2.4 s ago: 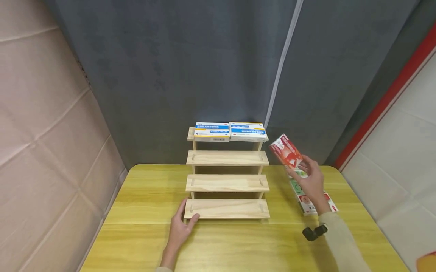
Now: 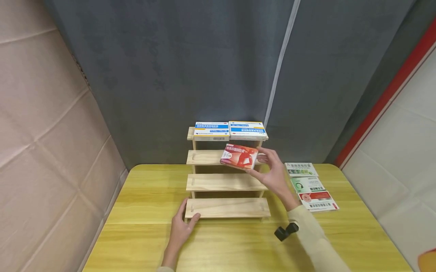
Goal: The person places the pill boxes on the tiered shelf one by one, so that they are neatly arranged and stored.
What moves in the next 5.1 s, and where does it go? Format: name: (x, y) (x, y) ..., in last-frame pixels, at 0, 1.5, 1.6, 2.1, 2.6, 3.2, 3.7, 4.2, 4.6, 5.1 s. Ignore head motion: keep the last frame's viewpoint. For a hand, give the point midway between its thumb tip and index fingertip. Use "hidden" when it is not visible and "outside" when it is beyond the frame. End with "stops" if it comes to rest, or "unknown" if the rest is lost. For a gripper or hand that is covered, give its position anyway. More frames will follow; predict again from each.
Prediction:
red pill box: (239, 156) (220, 157) (219, 157) (215, 156) (211, 156) stops
right hand: (252, 160) (233, 158) (232, 157) (228, 156) (225, 156) (225, 156) (236, 162) (247, 164) (258, 164) (270, 169)

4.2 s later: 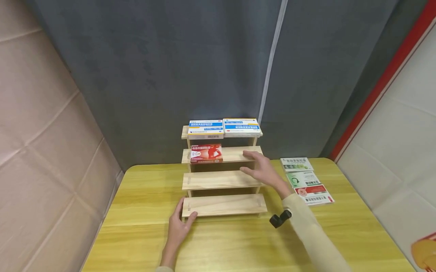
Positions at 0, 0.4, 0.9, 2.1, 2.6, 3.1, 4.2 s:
right hand: (243, 161) (253, 161) (265, 165) (296, 181) (305, 188) (315, 192) (318, 198)

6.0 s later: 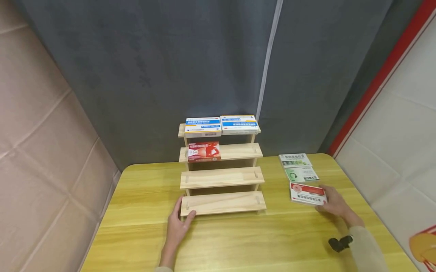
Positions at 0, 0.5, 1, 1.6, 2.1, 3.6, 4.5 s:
white pill box with red stripe: (309, 194) (308, 196) (307, 198) (308, 197) (305, 191) (297, 173) (289, 169)
right hand: (319, 198) (321, 201) (321, 202) (323, 199) (321, 195) (315, 180) (306, 176)

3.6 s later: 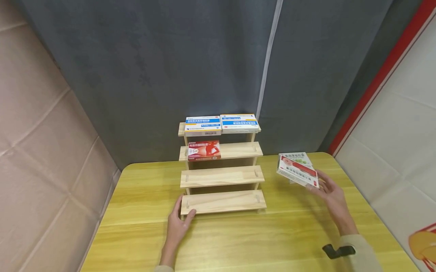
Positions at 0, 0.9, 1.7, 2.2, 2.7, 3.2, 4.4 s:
white pill box with red stripe: (298, 172) (289, 168) (277, 164) (267, 160) (258, 156) (251, 153) (243, 149)
right hand: (315, 179) (306, 175) (294, 169) (284, 163) (274, 159) (267, 155) (258, 150)

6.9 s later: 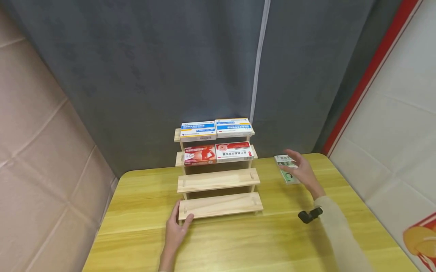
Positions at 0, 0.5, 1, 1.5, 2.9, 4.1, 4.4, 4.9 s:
right hand: (284, 159) (294, 164) (299, 171) (300, 175) (301, 178) (305, 183) stops

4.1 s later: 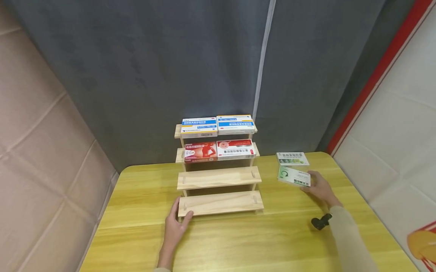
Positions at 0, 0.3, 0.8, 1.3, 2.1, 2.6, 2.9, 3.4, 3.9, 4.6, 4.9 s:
white pill box with green head graphic: (294, 177) (295, 177) (296, 177) (300, 173) (301, 173) (300, 173) (298, 169) (294, 163) (288, 160) (274, 162) (265, 163)
right hand: (307, 182) (308, 182) (309, 182) (312, 180) (311, 183) (309, 184) (307, 180) (303, 176) (298, 173) (287, 175) (279, 178)

